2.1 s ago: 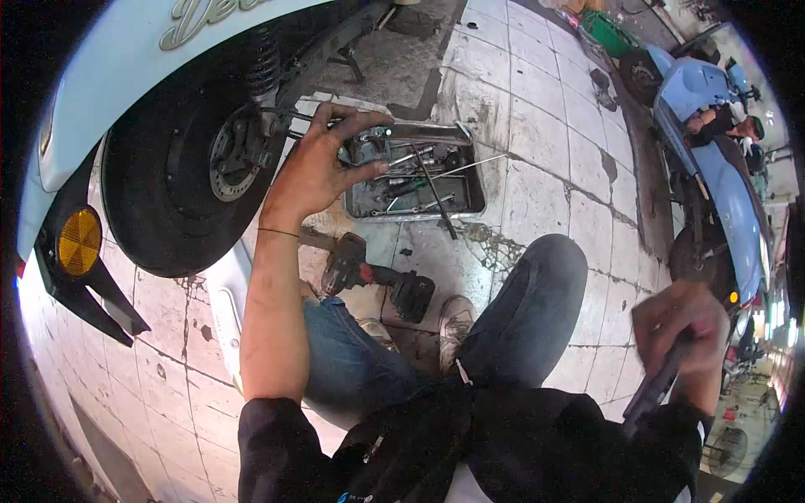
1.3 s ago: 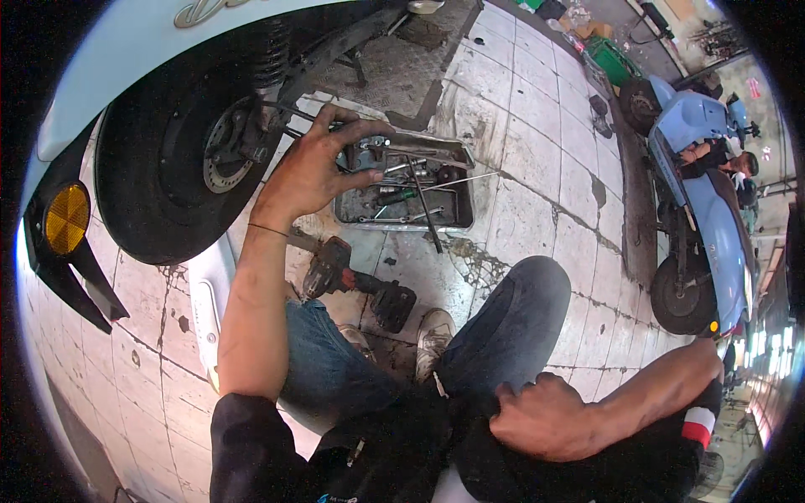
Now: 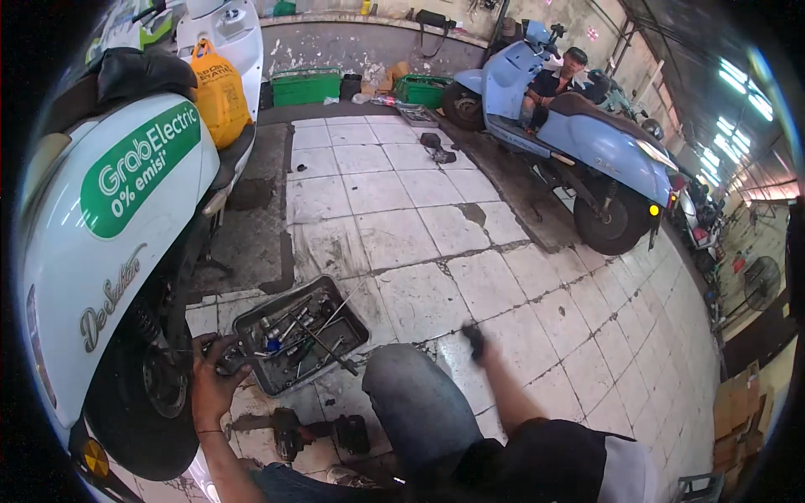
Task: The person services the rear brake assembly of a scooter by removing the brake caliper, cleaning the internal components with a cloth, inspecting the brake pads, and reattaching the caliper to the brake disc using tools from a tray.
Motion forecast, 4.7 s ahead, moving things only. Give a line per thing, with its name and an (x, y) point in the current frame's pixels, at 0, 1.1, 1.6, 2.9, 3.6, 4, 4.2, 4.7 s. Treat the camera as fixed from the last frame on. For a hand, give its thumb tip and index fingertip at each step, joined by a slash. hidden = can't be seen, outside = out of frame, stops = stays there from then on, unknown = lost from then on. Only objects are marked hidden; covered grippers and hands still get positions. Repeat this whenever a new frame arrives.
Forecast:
black brake caliper: (229, 361) (227, 355) (224, 359) (221, 359) (231, 352) (235, 340) (236, 340) (227, 342)
silver L-shaped hex key: hidden hidden (247, 336) (241, 328) (263, 323) (266, 318) (267, 319) (256, 325)
left hand: (247, 372)/(231, 339) (229, 375)/(215, 342) (243, 367)/(224, 328) (242, 369)/(219, 329) (247, 363)/(216, 319) (243, 355)/(213, 323) (250, 358)/(220, 322) (242, 350)/(206, 325)
right hand: (486, 318)/(475, 314) (567, 402)/(548, 387) (536, 457)/(502, 455) (225, 336)/(226, 330) (266, 335)/(260, 325) (267, 327)/(252, 327) (262, 333)/(252, 331) (248, 353)/(254, 349)

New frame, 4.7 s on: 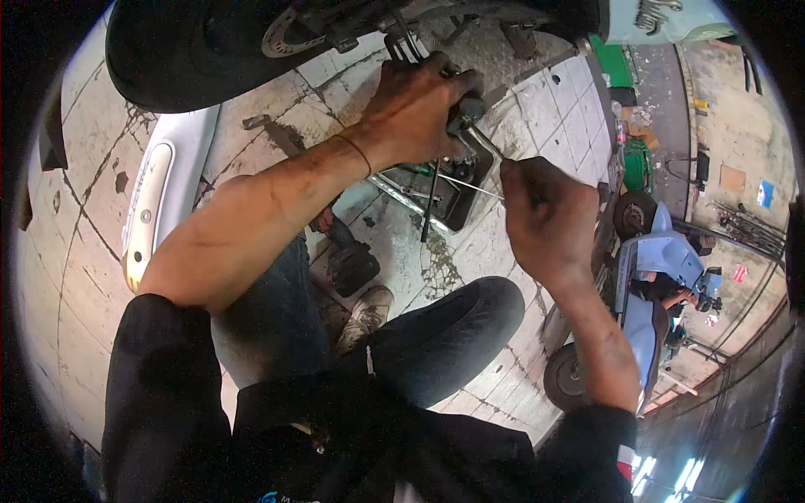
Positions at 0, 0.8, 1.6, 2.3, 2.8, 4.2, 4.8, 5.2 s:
black brake caliper: (464, 116) (457, 125) (433, 102) (423, 100) (432, 114) (449, 114) (439, 104) (424, 104)
silver L-shaped hex key: (488, 143) (489, 145) (523, 115) (483, 102) (497, 127) (500, 141) (498, 123) (461, 137)
left hand: (459, 138)/(477, 81) (448, 164)/(469, 109) (435, 150)/(447, 100) (433, 146)/(453, 90) (428, 158)/(449, 104) (448, 159)/(466, 106) (443, 150)/(458, 104) (433, 139)/(452, 105)
right hand: (505, 177)/(506, 180) (539, 166)/(533, 146) (622, 160)/(598, 130) (543, 139)/(553, 157) (600, 152)/(585, 123) (552, 176)/(564, 157) (555, 176)/(559, 153) (546, 201)/(544, 195)

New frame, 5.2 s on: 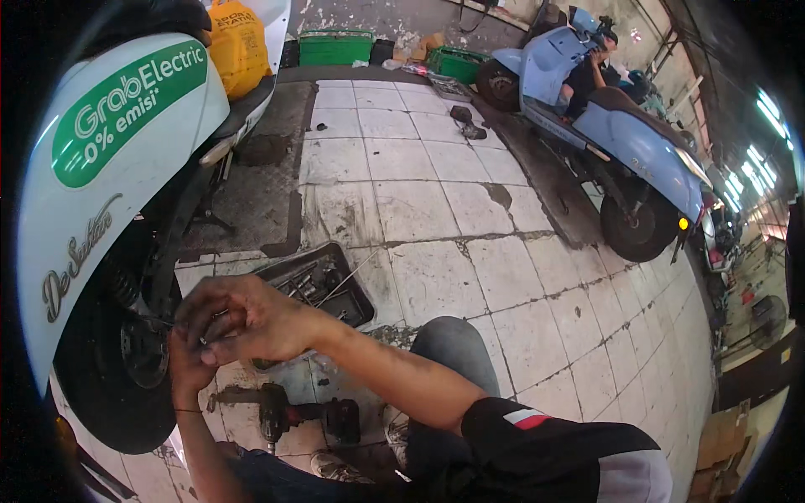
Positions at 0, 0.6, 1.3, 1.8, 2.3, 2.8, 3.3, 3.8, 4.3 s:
black brake caliper: (201, 333) (188, 323) (217, 325) (217, 322) (224, 318) (220, 311) (218, 310) (221, 307) (222, 321)
silver L-shaped hex key: (205, 341) (191, 316) (225, 311) (236, 332) (231, 309) (222, 302) (237, 362) hidden hidden
left hand: (230, 336)/(213, 309) (226, 337)/(211, 317) (238, 340)/(213, 308) (238, 337)/(214, 301) (240, 338)/(215, 306) (239, 333)/(213, 299) (235, 334)/(212, 297) (235, 338)/(214, 300) (237, 347)/(212, 292)
right hand: (201, 346)/(214, 332) (194, 333)/(182, 299) (210, 285)/(222, 275) (209, 328)/(222, 320) (218, 269)/(242, 278) (222, 297)/(239, 284) (222, 366)/(212, 345) (283, 383)/(288, 375) (238, 354)/(237, 341)

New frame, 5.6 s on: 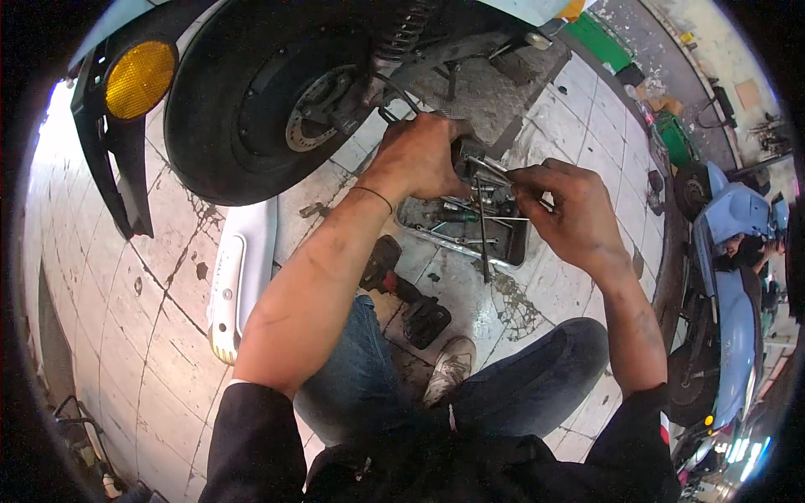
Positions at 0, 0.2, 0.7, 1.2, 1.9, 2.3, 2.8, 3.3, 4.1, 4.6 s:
black brake caliper: (467, 158) (467, 155) (468, 155) (467, 157) (477, 158) (465, 152) (469, 166) (445, 157) (449, 148) (450, 147)
silver L-shaped hex key: (513, 181) (501, 171) (500, 164) (495, 169) (506, 165) (514, 162) (530, 195) (568, 167) (517, 217) (547, 149)
left hand: (462, 185)/(457, 140) (461, 186)/(459, 140) (462, 187)/(455, 143) (460, 189)/(459, 145) (464, 192)/(468, 145) (462, 194)/(474, 145) (472, 200)/(485, 149) (462, 188)/(461, 147) (468, 182)/(461, 140) (469, 177)/(466, 140)
right hand: (529, 196)/(517, 175) (529, 201)/(523, 180) (531, 193)/(516, 173) (525, 195)/(513, 178) (569, 219)/(540, 209) (539, 160)/(530, 158) (538, 196)/(524, 184) (611, 195)/(589, 164) (524, 227)/(525, 209) (560, 151)/(568, 139)

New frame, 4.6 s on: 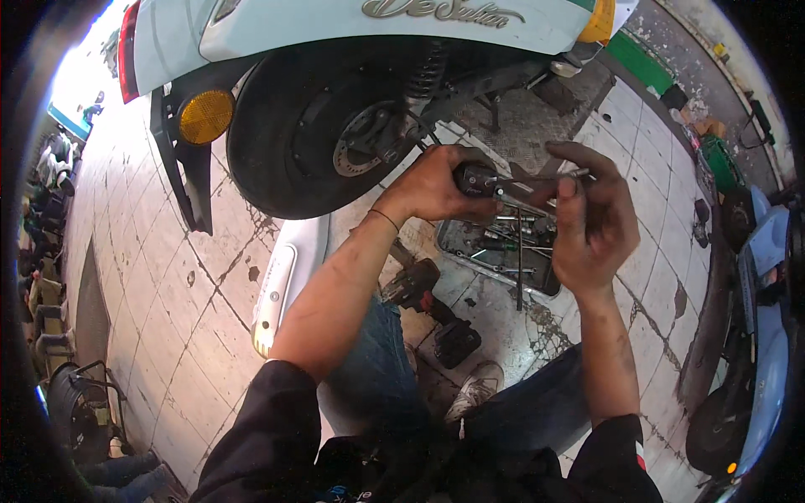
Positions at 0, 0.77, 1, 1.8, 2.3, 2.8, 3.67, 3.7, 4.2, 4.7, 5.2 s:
black brake caliper: (475, 179) (476, 178) (477, 179) (478, 176) (480, 174) (478, 174) (477, 177) (479, 176) (485, 177) (499, 175) (502, 175)
silver L-shaped hex key: (546, 177) (543, 187) (526, 188) (545, 186) (548, 175) (532, 173) (508, 178) (508, 181) (505, 183) (524, 179) (518, 184)
left hand: (492, 206)/(492, 171) (494, 206)/(490, 173) (494, 205)/(486, 173) (501, 205)/(490, 172) (500, 201)/(492, 165) (497, 204)/(489, 171) (491, 209)/(488, 174) (492, 209)/(489, 174) (496, 215)/(491, 178) (501, 212)/(500, 156) (504, 202)/(497, 142)
right hand: (556, 179)/(568, 167) (554, 178)/(568, 176) (553, 163)/(560, 141) (555, 183)/(570, 176) (543, 201)/(537, 197) (536, 191)/(550, 153) (527, 186)/(524, 170) (519, 190)/(517, 176) (511, 187)/(504, 176) (518, 195)/(530, 192) (524, 180)/(514, 188)

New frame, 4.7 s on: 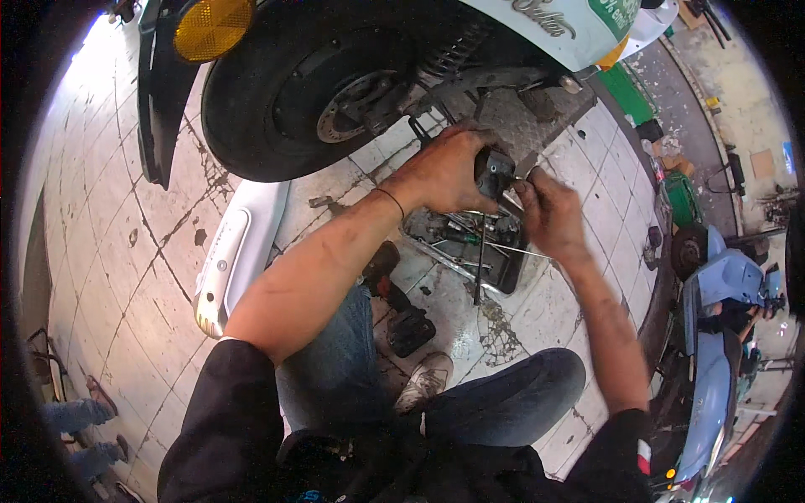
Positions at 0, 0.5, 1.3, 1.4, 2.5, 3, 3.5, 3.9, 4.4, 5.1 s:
black brake caliper: (493, 171) (493, 170) (488, 174) (486, 172) (494, 176) (493, 174) (460, 175) (438, 151) (381, 192) (416, 161)
silver L-shaped hex key: (518, 180) (510, 183) (506, 178) (505, 176) (519, 185) (506, 188) (554, 167) hidden hidden hidden
left hand: (489, 208)/(497, 152) (490, 198)/(494, 137) (478, 206)/(490, 146) (477, 205)/(490, 150) (482, 208)/(496, 150) (485, 197)/(494, 143) (461, 209)/(484, 150) (438, 176)/(441, 124) (380, 208)/(384, 172) (386, 184)/(388, 176)
right hand: (509, 194)/(521, 194) (519, 181)/(503, 186) (517, 198)/(503, 176) (522, 194)/(505, 177) (508, 188)/(522, 184) (499, 183)/(491, 193) (559, 166)/(542, 177) (458, 238)/(460, 242) (454, 248)/(451, 245) (463, 226)/(462, 221)

